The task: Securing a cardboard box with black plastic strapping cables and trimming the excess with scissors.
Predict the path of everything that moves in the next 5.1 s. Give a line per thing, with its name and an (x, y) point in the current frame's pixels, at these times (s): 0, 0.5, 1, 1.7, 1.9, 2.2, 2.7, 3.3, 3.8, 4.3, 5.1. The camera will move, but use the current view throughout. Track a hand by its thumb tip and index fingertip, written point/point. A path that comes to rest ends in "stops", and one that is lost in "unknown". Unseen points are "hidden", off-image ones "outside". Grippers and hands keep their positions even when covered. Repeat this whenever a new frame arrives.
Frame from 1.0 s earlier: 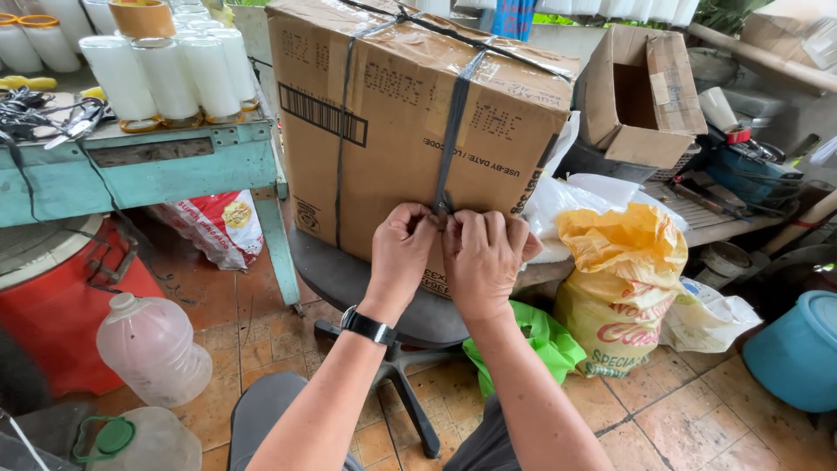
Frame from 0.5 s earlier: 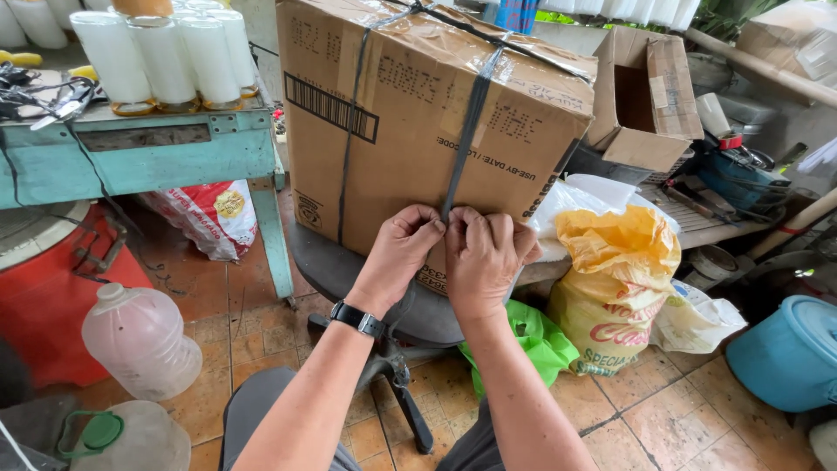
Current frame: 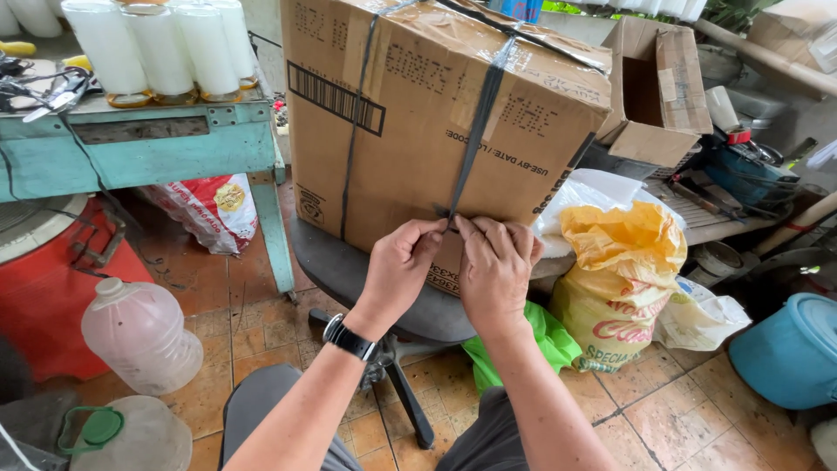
strapped cardboard box: (432, 137) (431, 140) (432, 143) (437, 140) (433, 136) (429, 135) (432, 136) (428, 146) (450, 138) stops
black plastic strapping cable: (450, 222) (447, 222) (445, 224) (450, 226) (452, 225) (441, 227) (437, 219) (438, 226) (450, 219) (452, 218) (476, 234)
left hand: (435, 232)/(447, 221) (422, 237)/(422, 235) (424, 241)/(426, 244) (445, 248)/(453, 253) (461, 258)/(464, 258) (403, 229)/(410, 230) (395, 206)/(397, 211) (391, 205)/(394, 209) (385, 215)/(385, 223) (390, 226)/(388, 231) (391, 275)/(377, 285)
right hand: (475, 230)/(457, 220) (495, 225)/(479, 226) (462, 249)/(473, 225) (478, 237)/(459, 231) (480, 238)/(463, 226) (479, 232)/(465, 231) (461, 105)/(495, 46) (393, 97)/(474, 74) (458, 116)/(531, 89) (524, 115)/(536, 61) (460, 235)/(445, 244)

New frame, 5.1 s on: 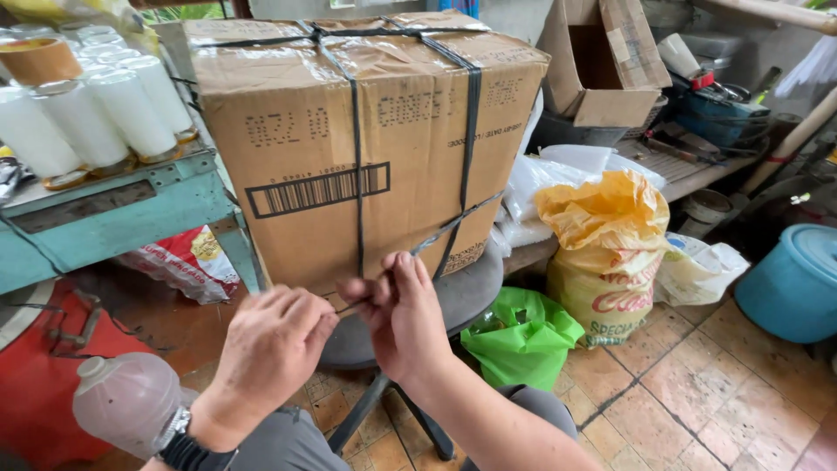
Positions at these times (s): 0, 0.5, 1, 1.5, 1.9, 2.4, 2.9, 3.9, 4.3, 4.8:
strapped cardboard box: (369, 157) (365, 160) (371, 166) (372, 165) (342, 162) (338, 166) stops
black plastic strapping cable: (416, 250) (417, 244) (453, 241) (470, 233) (472, 247) (475, 245) (465, 256) (462, 307) (457, 317) (452, 321)
left hand: (334, 312)/(321, 325) (199, 115)/(230, 74) (332, 141)/(334, 110) (476, 162)/(419, 85) (442, 239)/(450, 217) (449, 230)/(448, 220) (442, 232)/(442, 228) (435, 226)/(437, 226) (439, 220)/(441, 224) (430, 245)/(426, 243)
right hand: (401, 254)/(387, 266) (388, 285)/(389, 293) (438, 275)/(437, 271) (475, 264)/(470, 257) (474, 276)/(466, 264) (462, 270)/(454, 267) (458, 278)/(453, 260) (442, 264)/(437, 255) (437, 261)/(444, 265) (435, 258)/(452, 273)

